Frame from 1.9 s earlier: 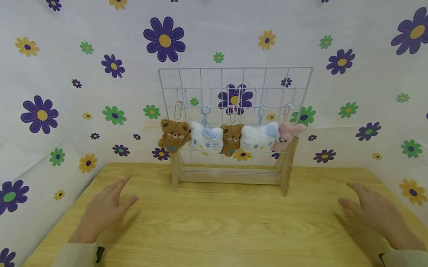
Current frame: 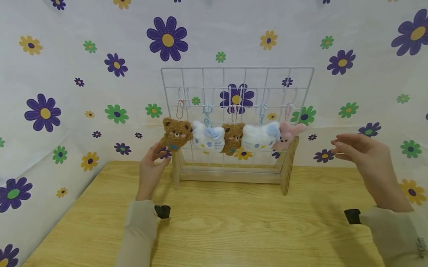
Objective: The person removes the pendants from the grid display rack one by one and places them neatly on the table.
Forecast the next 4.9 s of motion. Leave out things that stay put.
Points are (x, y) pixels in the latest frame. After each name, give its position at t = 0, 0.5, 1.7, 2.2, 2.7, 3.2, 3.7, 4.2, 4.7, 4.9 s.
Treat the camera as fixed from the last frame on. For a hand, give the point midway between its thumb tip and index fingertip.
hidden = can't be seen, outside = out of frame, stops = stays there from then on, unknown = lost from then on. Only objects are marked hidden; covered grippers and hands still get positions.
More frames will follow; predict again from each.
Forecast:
left hand: (170, 149) (175, 152) (179, 153) stops
right hand: (333, 140) (326, 130) (310, 119) (304, 115) (299, 109) (293, 109) (293, 108) (291, 109) stops

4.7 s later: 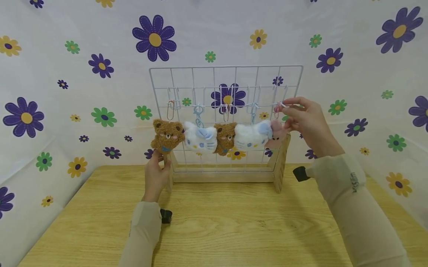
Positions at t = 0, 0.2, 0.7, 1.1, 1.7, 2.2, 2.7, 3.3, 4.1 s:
pink plush bunny pendant: (277, 133) (277, 133) (280, 133) (279, 139) (287, 141) (295, 150) (303, 163) (309, 177) (318, 194)
right hand: (281, 106) (280, 106) (282, 107) (285, 109) (291, 109) (300, 120) (307, 133) (314, 149) (322, 166)

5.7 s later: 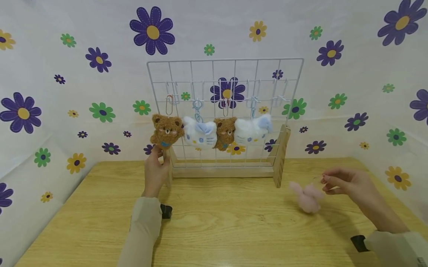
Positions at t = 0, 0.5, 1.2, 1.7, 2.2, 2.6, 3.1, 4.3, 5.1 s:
pink plush bunny pendant: (308, 199) (314, 199) (296, 202) (290, 205) (303, 211) stops
right hand: (321, 176) (320, 175) (295, 180) (289, 194) (302, 199) (301, 176) (303, 155) (285, 132) (272, 120)

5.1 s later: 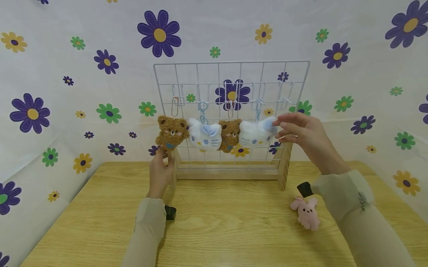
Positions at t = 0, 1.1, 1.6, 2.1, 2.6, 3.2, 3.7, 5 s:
white Hello Kitty plush pendant: (258, 133) (258, 133) (258, 133) (257, 134) (256, 134) (255, 137) (254, 137) (264, 156)
right hand: (277, 122) (265, 110) (263, 106) (260, 108) (261, 108) (263, 110) (266, 111) (272, 128)

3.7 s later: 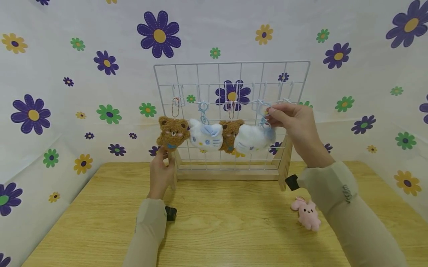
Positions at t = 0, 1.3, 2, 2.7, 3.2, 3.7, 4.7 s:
white Hello Kitty plush pendant: (255, 138) (264, 156) (270, 165) (275, 172) (277, 179) (277, 188) (279, 191)
right hand: (266, 111) (272, 129) (279, 140) (284, 148) (285, 157) (286, 161) (288, 166)

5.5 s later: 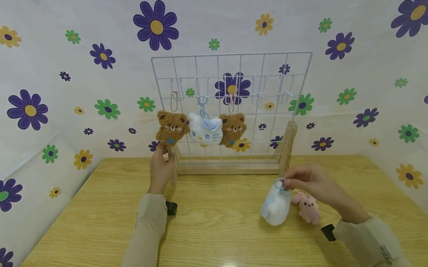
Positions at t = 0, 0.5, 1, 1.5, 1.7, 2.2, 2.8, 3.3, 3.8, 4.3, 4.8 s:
white Hello Kitty plush pendant: (276, 205) (283, 204) (290, 203) (286, 201) (287, 200) (286, 196) (276, 199) stops
right hand: (283, 180) (293, 177) (283, 174) (276, 172) (277, 174) (287, 190) (281, 183) (284, 150) (276, 137) (267, 129) (258, 123)

